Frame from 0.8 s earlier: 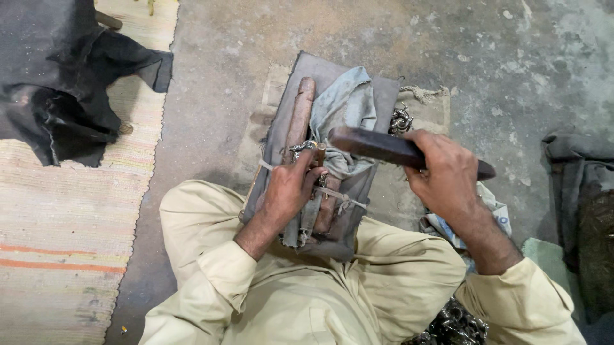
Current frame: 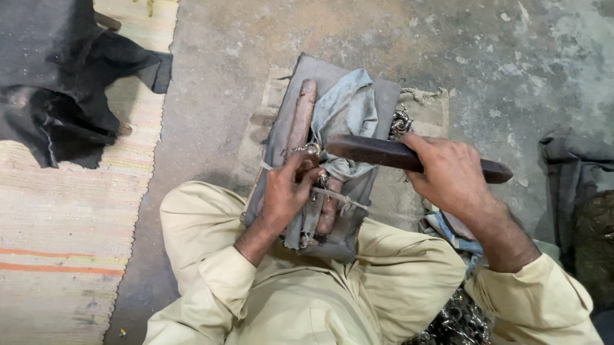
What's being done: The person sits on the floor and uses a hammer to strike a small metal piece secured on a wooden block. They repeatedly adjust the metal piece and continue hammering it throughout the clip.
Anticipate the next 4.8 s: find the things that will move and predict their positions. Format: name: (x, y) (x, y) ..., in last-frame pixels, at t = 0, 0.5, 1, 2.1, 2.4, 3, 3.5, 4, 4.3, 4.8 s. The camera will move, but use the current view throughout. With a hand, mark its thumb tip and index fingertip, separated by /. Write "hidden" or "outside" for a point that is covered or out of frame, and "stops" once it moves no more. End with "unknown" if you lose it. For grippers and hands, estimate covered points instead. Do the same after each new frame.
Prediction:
long dark wooden hand tool: (418, 158) (411, 162) (426, 164) (429, 177) (426, 178) (426, 179) (424, 177) (418, 174) (419, 174) (425, 175)
left hand: (317, 169)/(312, 155) (314, 182)/(317, 170) (308, 185)/(317, 166) (310, 186)/(327, 164) (312, 188)/(326, 168) (310, 185)/(327, 167) (312, 185)/(329, 169) (311, 188)/(326, 170) (311, 183)/(326, 166) (310, 186)/(325, 164)
right hand: (411, 173)/(405, 148) (401, 173)/(387, 146) (412, 171)/(402, 150) (417, 185)/(413, 159) (419, 187)/(413, 162) (417, 186)/(414, 163) (418, 187)/(412, 164) (415, 183)/(411, 161) stops

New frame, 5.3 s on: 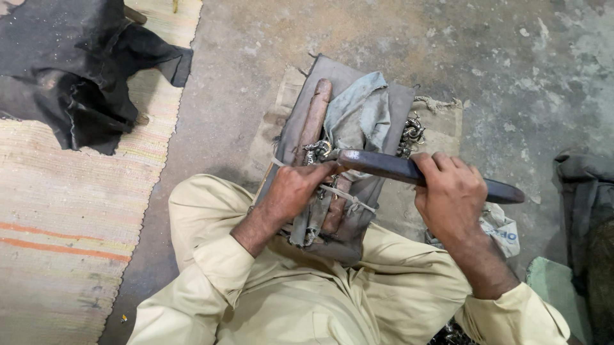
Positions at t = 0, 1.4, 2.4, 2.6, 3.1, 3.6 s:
long dark wooden hand tool: (431, 175) (416, 150) (431, 166) (429, 169) (428, 170) (424, 168)
left hand: (315, 180)/(334, 161) (323, 175)/(331, 157) (320, 175)/(340, 150) (320, 173)/(340, 149) (322, 174)/(338, 154) (315, 173)/(334, 153)
right hand: (422, 180)/(418, 158) (416, 158)/(412, 135) (426, 172)/(425, 154) (424, 173)/(423, 155) (423, 178)/(420, 155) (416, 173)/(418, 153)

